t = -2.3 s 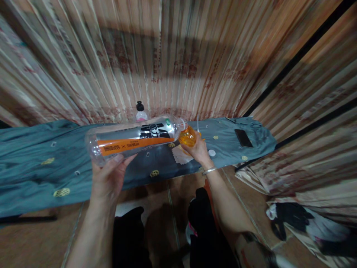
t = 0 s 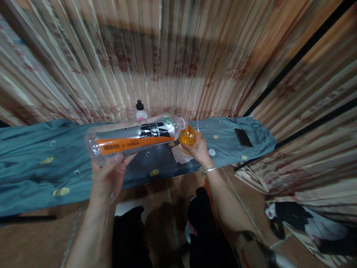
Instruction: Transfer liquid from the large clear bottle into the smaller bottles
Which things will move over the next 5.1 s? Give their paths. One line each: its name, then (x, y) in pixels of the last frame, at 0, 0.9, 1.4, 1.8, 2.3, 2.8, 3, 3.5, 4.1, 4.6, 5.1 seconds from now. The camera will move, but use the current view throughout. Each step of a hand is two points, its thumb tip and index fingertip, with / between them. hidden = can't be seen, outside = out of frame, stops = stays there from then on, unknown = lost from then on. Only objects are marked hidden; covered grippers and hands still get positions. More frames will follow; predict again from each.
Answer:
large clear bottle with orange label: (133, 137) (133, 137) (137, 137) (147, 136) (157, 135) (165, 134) (165, 134) (162, 134) (166, 133) (171, 134) (170, 136)
small orange soap bottle: (187, 136) (187, 136) (188, 136) (191, 138) (194, 138) (195, 140) (195, 139) (194, 138) stops
left hand: (125, 152)/(112, 137) (126, 152)/(113, 137) (127, 150)/(117, 138) (132, 150)/(126, 143) (141, 148)/(137, 140) (150, 147)/(146, 138) (149, 146)/(145, 137) (146, 144)/(144, 137) (145, 139)/(147, 137) (149, 141)/(157, 140) (146, 147)/(155, 145)
right hand: (181, 144)/(188, 130) (181, 144)/(188, 130) (181, 144)/(189, 130) (187, 143)/(191, 131) (193, 141)/(194, 130) (196, 140)/(196, 130) (196, 140)/(196, 130) (192, 141)/(198, 129) (191, 140)/(196, 130) (189, 139)/(194, 129) unknown

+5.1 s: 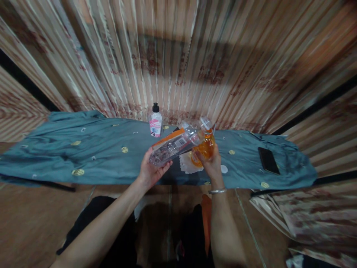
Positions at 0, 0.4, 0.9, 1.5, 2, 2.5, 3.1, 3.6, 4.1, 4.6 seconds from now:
large clear bottle with orange label: (178, 142) (174, 148) (155, 144) (148, 138) (126, 137) (125, 139) (134, 144) stops
small orange soap bottle: (205, 147) (204, 147) (201, 147) (201, 147) (202, 146) (202, 145) (204, 145) (202, 145) (195, 147) hidden
left hand: (153, 148)/(163, 148) (149, 152)/(154, 150) (135, 153)/(143, 152) (129, 151)/(139, 149) (132, 159)/(133, 150) (142, 161)/(130, 152) (143, 167)/(128, 152) (154, 176)/(148, 166) (192, 169)/(181, 147) unknown

